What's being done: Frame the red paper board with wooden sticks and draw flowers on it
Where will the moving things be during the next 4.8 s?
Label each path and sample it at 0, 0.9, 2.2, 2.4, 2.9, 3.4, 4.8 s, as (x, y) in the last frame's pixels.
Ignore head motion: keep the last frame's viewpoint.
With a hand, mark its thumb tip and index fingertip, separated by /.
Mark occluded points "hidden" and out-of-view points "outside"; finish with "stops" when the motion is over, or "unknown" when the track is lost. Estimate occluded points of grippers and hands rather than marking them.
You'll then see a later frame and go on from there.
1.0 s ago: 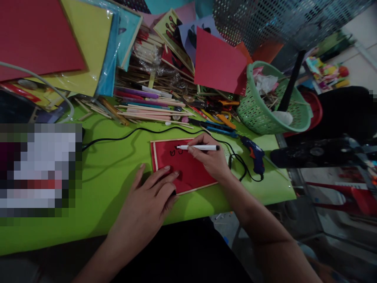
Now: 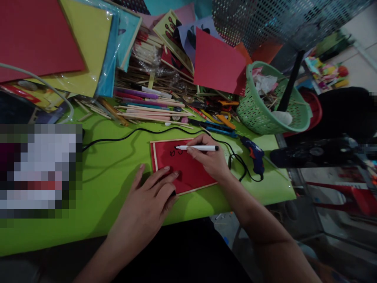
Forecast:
white marker pen: (197, 148) (203, 150) (201, 150) (201, 150) (203, 150) (202, 151) (205, 147)
right hand: (187, 148)/(190, 147) (192, 150)/(195, 151) (191, 150)/(193, 151) (191, 150)/(194, 151) (192, 151)/(196, 151) (191, 151)/(194, 152) (195, 147)/(198, 148)

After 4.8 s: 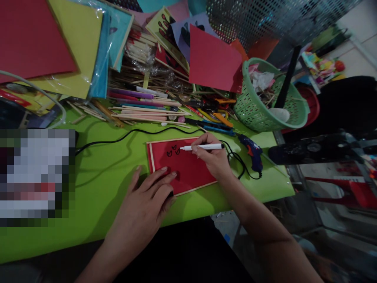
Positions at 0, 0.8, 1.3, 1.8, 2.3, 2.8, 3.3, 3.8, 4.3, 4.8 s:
white marker pen: (202, 147) (198, 150) (198, 149) (198, 149) (199, 149) (209, 146) (230, 148) (243, 149) (236, 148) (229, 150)
black marker cap: hidden hidden hidden (171, 194) (171, 194) (170, 193) (148, 183) (148, 164) (149, 149) (149, 136)
left hand: (172, 196)/(173, 195) (172, 196)/(173, 194) (173, 195)/(173, 194) (173, 195)/(173, 194) (173, 195)/(173, 194) (173, 197)/(173, 195) (154, 187)/(156, 182) (140, 147)/(145, 147) (158, 141)/(151, 135) (158, 141)/(155, 139)
right hand: (191, 147)/(195, 148) (188, 150)/(191, 150) (188, 150)/(191, 150) (188, 149)/(191, 150) (188, 149)/(191, 150) (198, 144)/(201, 145) (220, 145)/(222, 144) (234, 146)/(233, 145) (228, 144)/(228, 144) (222, 146)/(221, 146)

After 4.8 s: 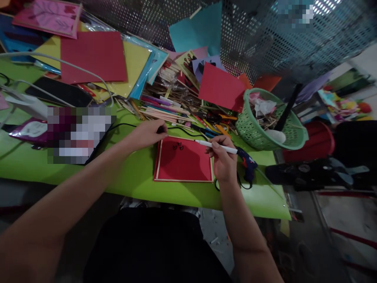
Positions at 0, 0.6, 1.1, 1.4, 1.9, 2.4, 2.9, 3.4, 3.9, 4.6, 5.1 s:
white marker pen: (217, 147) (210, 144) (196, 141) (195, 142) (193, 144) (193, 144) (196, 143) (195, 144) stops
black marker cap: (161, 130) (162, 134) (161, 136) (159, 136) (159, 136) (159, 136) (156, 135) (151, 134) stops
left hand: (167, 135)/(164, 134) (166, 137)/(166, 138) (162, 141)/(163, 140) (163, 140)/(162, 140) (160, 140)/(162, 141) (160, 140)/(161, 140) (157, 135)/(158, 134) (159, 179)/(170, 167) stops
right hand: (212, 142)/(212, 144) (208, 141)/(203, 141) (188, 140)/(191, 140) (185, 141)/(191, 143) (184, 143)/(189, 145) (182, 144)/(188, 145) (186, 142)/(189, 141) (185, 143)/(190, 144) stops

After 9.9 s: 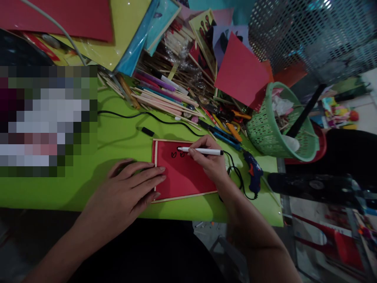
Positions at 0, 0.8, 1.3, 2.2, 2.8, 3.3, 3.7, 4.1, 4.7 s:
white marker pen: (201, 151) (210, 155) (198, 157) stops
right hand: (188, 149)/(193, 150) (198, 154)/(201, 151) (186, 156)/(191, 155) (185, 156)/(190, 156) (184, 155)/(189, 154) stops

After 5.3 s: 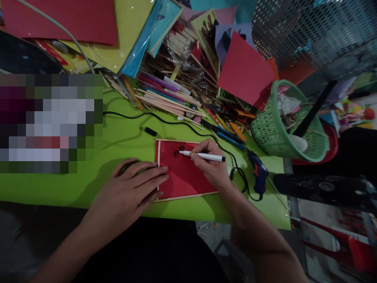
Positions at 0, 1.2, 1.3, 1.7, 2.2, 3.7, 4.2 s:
white marker pen: (202, 156) (199, 156) (199, 156) (198, 157) (210, 153) (208, 155) (207, 155)
right hand: (189, 153)/(195, 154) (187, 155)/(192, 154) (187, 155)/(191, 154) (186, 155)/(190, 155) (199, 150)/(204, 152) (196, 152)/(201, 154) (195, 153)/(200, 154)

